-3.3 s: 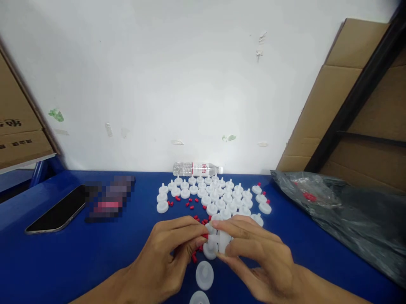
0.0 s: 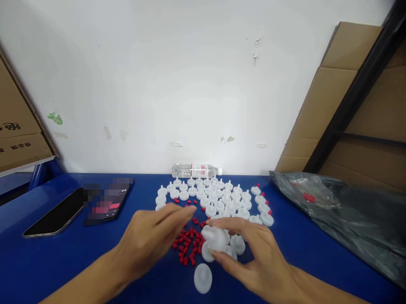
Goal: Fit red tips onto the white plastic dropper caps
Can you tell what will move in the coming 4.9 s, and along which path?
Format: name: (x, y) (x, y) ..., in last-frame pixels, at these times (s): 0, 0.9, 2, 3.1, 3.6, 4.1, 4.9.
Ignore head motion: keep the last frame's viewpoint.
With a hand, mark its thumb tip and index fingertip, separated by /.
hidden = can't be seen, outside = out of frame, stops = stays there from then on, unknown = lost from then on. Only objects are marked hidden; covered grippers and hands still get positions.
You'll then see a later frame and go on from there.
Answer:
white plastic dropper cap: (216, 237) (217, 231) (216, 238) (237, 220) (260, 199) (277, 240) (276, 239)
small red tip: hidden (177, 214) (203, 237) (224, 221) (253, 199) (271, 228) (280, 232)
left hand: (183, 223)/(193, 214) (174, 217)/(176, 220) (199, 236)/(208, 230) (186, 221)/(188, 225) (176, 214)/(179, 218) (178, 221)/(186, 221) (175, 218)/(178, 220)
right hand: (216, 253)/(215, 228) (221, 244)/(220, 226) (221, 250)/(214, 231) (238, 225)/(228, 219) (254, 202)/(251, 199) (271, 238)/(272, 235) (227, 302)/(207, 275)

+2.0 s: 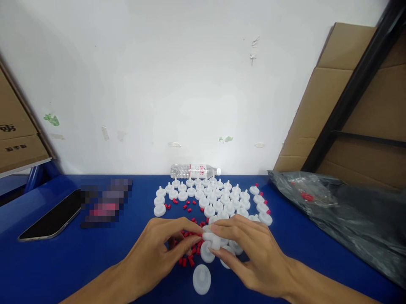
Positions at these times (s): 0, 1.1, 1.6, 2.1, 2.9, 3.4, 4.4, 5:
white plastic dropper cap: (214, 238) (235, 220) (258, 199) (275, 239) stops
white plastic dropper cap: (202, 279) (202, 279) (202, 279) (202, 279) (202, 279) (204, 276) (222, 247) (222, 251)
small red tip: (201, 237) (222, 221) (251, 199) (269, 228) (278, 232) stops
small red tip: hidden hidden hidden hidden hidden (182, 222) hidden (204, 248)
left hand: (197, 236)/(206, 231) (184, 222)/(187, 226) (175, 215)/(178, 218) (177, 222)/(185, 222) (173, 219)/(177, 221) (178, 222)/(179, 225) (192, 250)/(206, 251) (201, 250)/(206, 251)
right hand: (220, 251)/(213, 232) (236, 225)/(226, 219) (252, 202)/(250, 198) (270, 237)/(271, 234) (226, 303)/(206, 276) (220, 294)/(202, 280) (224, 260)/(215, 245) (232, 264)/(221, 265)

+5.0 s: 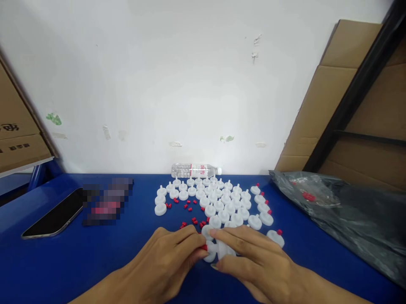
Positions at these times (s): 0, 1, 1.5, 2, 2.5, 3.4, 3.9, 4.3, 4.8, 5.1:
white plastic dropper cap: (223, 251) (277, 186) (281, 202) (282, 218) (282, 226) stops
white plastic dropper cap: (209, 253) (209, 253) (209, 253) (209, 253) (207, 261) (219, 237) (228, 219) (226, 233) (223, 248) (223, 252)
small red tip: (204, 247) hidden hidden hidden hidden (286, 220) stops
left hand: (201, 250)/(207, 251) (179, 211)/(177, 222) (164, 197)/(161, 203) (192, 233)/(198, 231) (203, 254)/(207, 254) (203, 242)/(213, 239) (191, 263)/(199, 269) (197, 243)/(203, 243) (203, 251)/(211, 245) (204, 251)/(199, 256)
right hand: (232, 264)/(222, 265) (272, 182)/(271, 179) (272, 198)/(283, 212) (276, 200)/(283, 213) (271, 202)/(285, 217) (222, 249)/(212, 229) (230, 229)/(224, 210) (225, 240)/(221, 223) (220, 261)/(212, 235) (220, 264)/(212, 236)

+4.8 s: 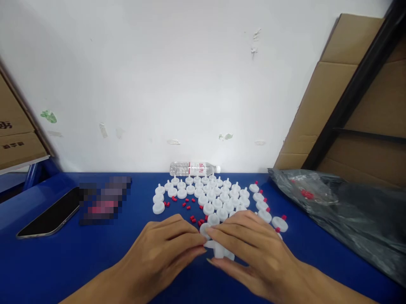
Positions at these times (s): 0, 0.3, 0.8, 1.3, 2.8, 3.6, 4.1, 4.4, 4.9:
white plastic dropper cap: (219, 247) (220, 250) (220, 258) (218, 261) (276, 213) stops
white plastic dropper cap: (225, 255) (225, 255) (225, 255) (225, 255) (225, 255) (223, 270) (223, 243) (225, 251) (227, 260)
small red tip: (199, 244) (200, 246) (201, 254) (201, 257) (279, 207) stops
left hand: (200, 250)/(208, 244) (201, 250)/(196, 255) (203, 259)/(202, 263) (203, 264)/(200, 273) (205, 256)/(208, 259) (190, 231)/(200, 225) (195, 244)/(205, 238) (196, 262)/(212, 256) (201, 270)/(215, 261)
right hand: (217, 259)/(209, 234) (217, 262)/(208, 235) (220, 267)/(208, 246) (216, 269)/(206, 250) unknown

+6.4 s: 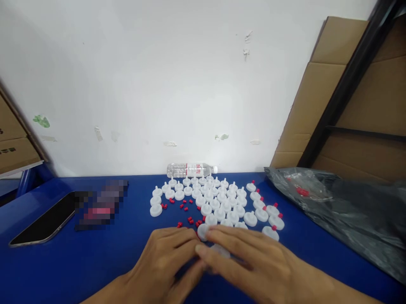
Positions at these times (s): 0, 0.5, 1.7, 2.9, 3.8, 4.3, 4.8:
white plastic dropper cap: (219, 253) (271, 187) (267, 202) stops
white plastic dropper cap: (204, 231) (204, 231) (222, 225) (219, 240) (219, 248) (218, 253) (216, 248)
small red tip: hidden (268, 181) (270, 196) stops
small red tip: hidden hidden hidden hidden (201, 244) (203, 252) (229, 204)
left hand: (201, 258)/(207, 268) (199, 236)/(214, 219) (198, 242)/(204, 236) (193, 242)/(200, 242) (197, 248)/(207, 238) (196, 251)/(205, 256) (201, 247)/(207, 260)
right hand: (229, 258)/(205, 249) (268, 183)/(270, 182) (218, 235)/(214, 219) (216, 255)/(210, 233) (216, 266)/(212, 240) (217, 268)/(210, 249) (219, 257)/(210, 252)

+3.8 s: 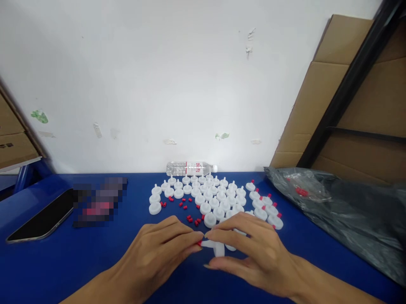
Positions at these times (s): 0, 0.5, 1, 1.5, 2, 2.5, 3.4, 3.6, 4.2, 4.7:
white plastic dropper cap: (218, 247) (217, 252) (215, 248) (252, 176) (265, 184) (262, 192) stops
white plastic dropper cap: (155, 208) (155, 208) (155, 208) (155, 208) (155, 208) (152, 207) (212, 247) (210, 242) (224, 226) (218, 235)
small red tip: (200, 243) (202, 251) (229, 203) (244, 177) (264, 178) (264, 180) (264, 187) stops
left hand: (196, 246)/(206, 237) (195, 250)/(203, 255) (200, 245)/(206, 259) (174, 213)/(179, 213) (160, 196)/(155, 201) (156, 198)/(149, 208) (195, 248)/(205, 247) (196, 244)/(203, 243) (186, 248)/(191, 253) (181, 254)/(183, 261)
right hand: (215, 265)/(211, 239) (216, 267)/(209, 248) (218, 256)/(209, 251) (249, 178)/(247, 175) (262, 180)/(264, 181) (257, 179)/(263, 188) (218, 258)/(206, 227) (219, 271)/(204, 228) (222, 237)/(214, 216) (220, 249)/(209, 224)

